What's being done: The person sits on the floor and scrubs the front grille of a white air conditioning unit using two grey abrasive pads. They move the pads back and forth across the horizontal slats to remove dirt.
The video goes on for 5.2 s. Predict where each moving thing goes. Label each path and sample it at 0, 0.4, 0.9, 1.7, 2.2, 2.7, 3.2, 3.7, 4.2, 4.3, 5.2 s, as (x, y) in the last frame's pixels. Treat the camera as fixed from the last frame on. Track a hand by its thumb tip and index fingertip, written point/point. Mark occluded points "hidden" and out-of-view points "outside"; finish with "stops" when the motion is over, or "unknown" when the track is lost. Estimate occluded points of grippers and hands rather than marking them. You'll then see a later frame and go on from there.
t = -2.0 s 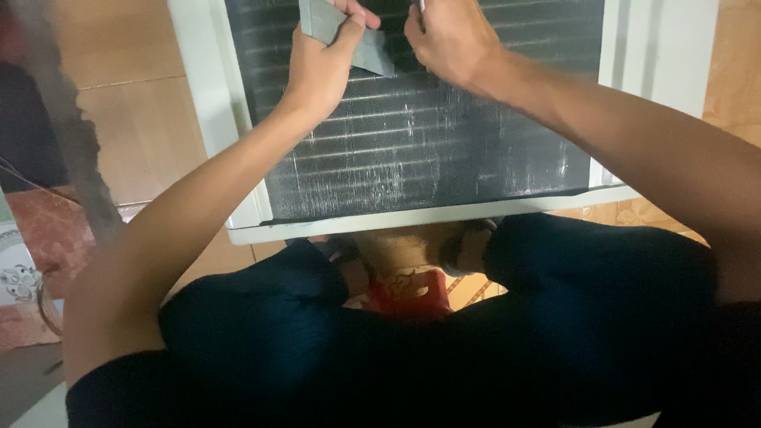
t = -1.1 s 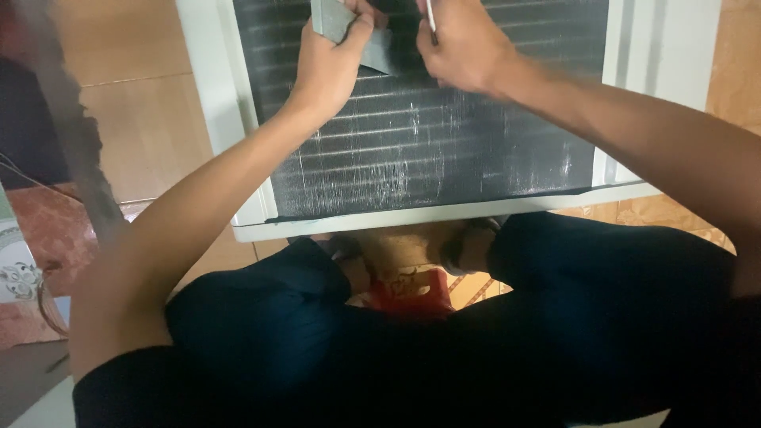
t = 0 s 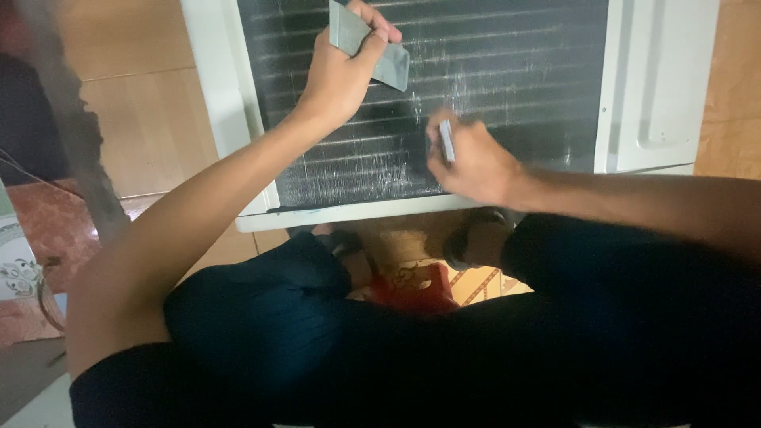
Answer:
grey-green abrasive pad: (367, 45) (373, 52) (373, 71) (395, 111) (394, 107) (394, 105) (395, 105) (392, 103) (386, 100) (386, 100) (390, 106)
grey abrasive pad with white patch: (442, 143) (448, 172) (545, 44) (485, 89) (476, 90) (477, 88) (476, 87) (466, 101) (427, 96) (430, 94) (468, 89)
left hand: (381, 33)/(387, 32) (386, 45)/(393, 42) (387, 67)/(392, 65) (413, 122)/(411, 103) (412, 116)/(411, 98) stops
right hand: (436, 155)/(435, 138) (442, 186)/(439, 172) (507, 81)/(516, 52) (472, 109)/(472, 89) (461, 110)/(460, 89) (461, 110)/(461, 89) (461, 112)/(458, 88) (455, 119)/(448, 98) (434, 119)/(425, 86) (434, 118)/(426, 85) (452, 116)/(454, 90)

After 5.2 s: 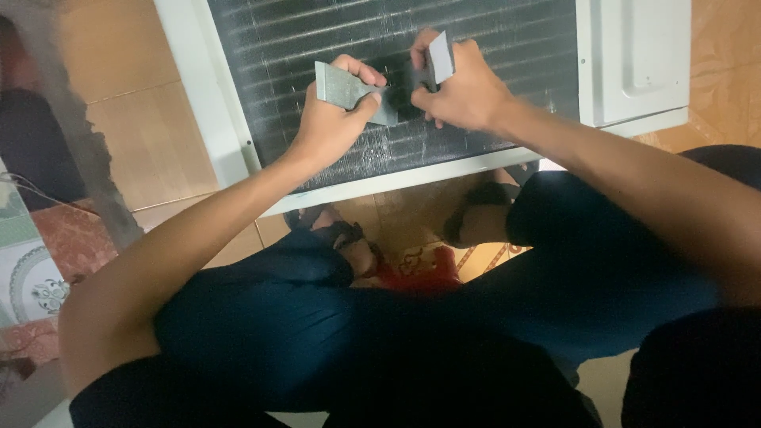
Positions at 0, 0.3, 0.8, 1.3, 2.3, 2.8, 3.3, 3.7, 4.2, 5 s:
grey-green abrasive pad: (354, 93) (356, 93) (357, 93) (358, 94) (358, 94) (357, 94) (340, 92) (356, 110) (374, 121) (372, 130)
grey abrasive pad with white patch: (432, 67) (434, 68) (438, 75) (440, 76) (439, 71) (439, 74) (437, 73) (525, 65) (535, 116) (468, 137)
left hand: (373, 100)/(372, 82) (376, 100)/(373, 84) (375, 100)/(373, 84) (375, 101)/(373, 84) (376, 100)/(374, 84) (374, 100)/(372, 82) (359, 96)/(358, 81) (374, 114)/(374, 103) (389, 121)/(391, 118) (387, 133)/(385, 129)
right hand: (420, 96)/(417, 69) (423, 99)/(420, 72) (432, 110)/(428, 84) (434, 109)/(430, 82) (435, 101)/(428, 77) (433, 105)/(429, 81) (435, 101)/(425, 74) (506, 106)/(515, 73) (505, 127)/(500, 106) (448, 135)/(438, 112)

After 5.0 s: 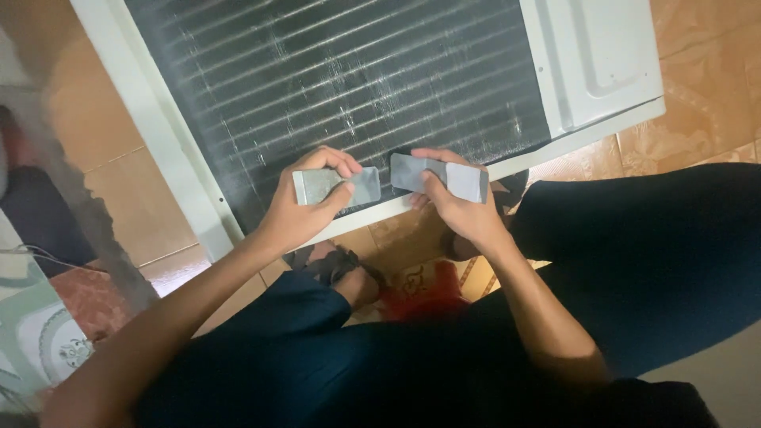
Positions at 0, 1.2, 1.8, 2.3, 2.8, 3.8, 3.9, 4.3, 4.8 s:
grey abrasive pad with white patch: (438, 177) (430, 190) (422, 195) (415, 196) (415, 193) (410, 179) (405, 183) (398, 180) (384, 173)
right hand: (417, 178)/(404, 156) (419, 184)/(402, 164) (414, 189)/(397, 170) (411, 187)/(391, 168) (411, 183)/(393, 165) (405, 171)/(387, 157) (403, 174)/(388, 159) (396, 176)/(378, 161) (386, 166)/(376, 163)

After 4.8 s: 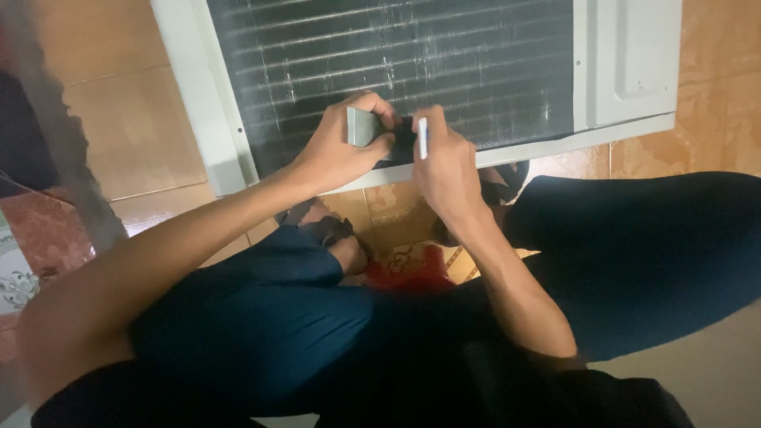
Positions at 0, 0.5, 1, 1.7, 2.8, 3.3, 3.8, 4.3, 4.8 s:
grey abrasive pad with white patch: (421, 137) (451, 90) (557, 141) (506, 146) (505, 142) (499, 142) (486, 131) (468, 124) (495, 93)
right hand: (424, 131)/(416, 125) (431, 92)/(432, 88) (535, 130)/(542, 100) (495, 138)/(486, 119) (494, 136)/(484, 116) (490, 137)/(479, 119) (481, 128)/(472, 108) (466, 123)/(467, 106) (479, 91)/(478, 82)

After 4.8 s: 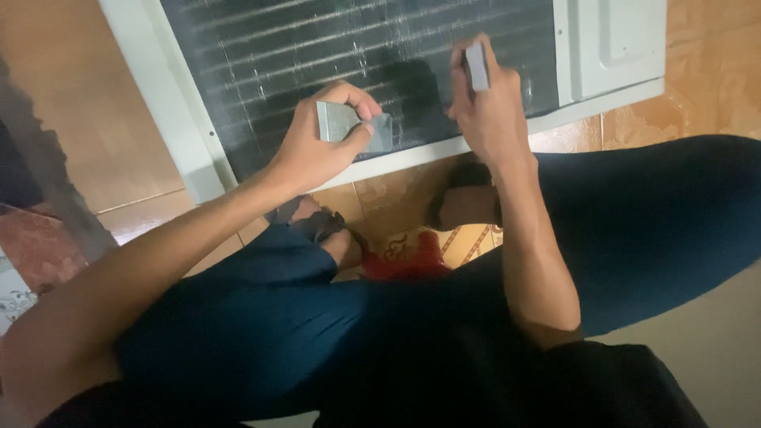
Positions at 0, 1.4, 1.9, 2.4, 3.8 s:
grey abrasive pad with white patch: (472, 71) (549, 83) (450, 116) (442, 118) (425, 126)
right hand: (455, 70)/(453, 61) (527, 82)/(525, 69) (434, 106)/(421, 98) (429, 110)/(417, 101) (419, 123)/(405, 114)

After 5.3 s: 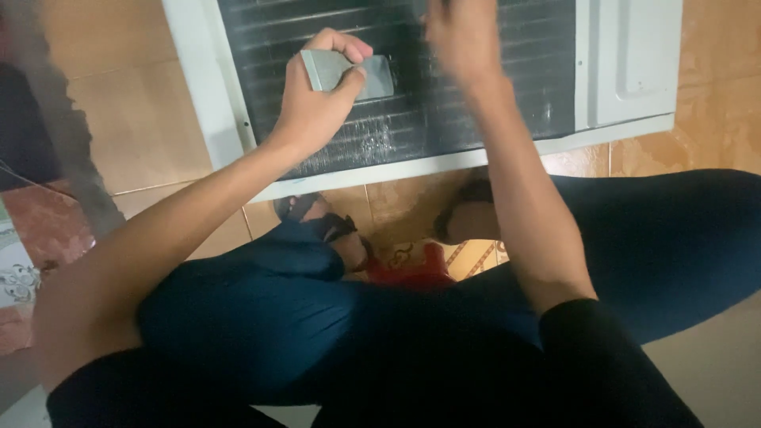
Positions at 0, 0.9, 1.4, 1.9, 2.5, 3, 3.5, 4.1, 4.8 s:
grey-green abrasive pad: (347, 74) (336, 118) (337, 122) (344, 123) (342, 120) (332, 109) (286, 68) (213, 105) (218, 130)
grey abrasive pad with white patch: (435, 10) (422, 147) (411, 152) (406, 153) (381, 166) (370, 154) (364, 65) (344, 112) (324, 145)
left hand: (355, 74)/(355, 61) (353, 132)/(348, 122) (354, 144)/(350, 122) (367, 154)/(350, 127) (356, 152)/(346, 130) (348, 139)/(336, 117) (315, 91)/(297, 71) (237, 121)/(230, 99) (246, 147)/(226, 130)
right hand: (435, 1)/outside (405, 149)/(406, 131) (391, 153)/(403, 137) (385, 155)/(396, 137) (372, 163)/(376, 145) (369, 146)/(367, 136) (364, 93)/(356, 71) (323, 131)/(333, 103) (307, 156)/(319, 137)

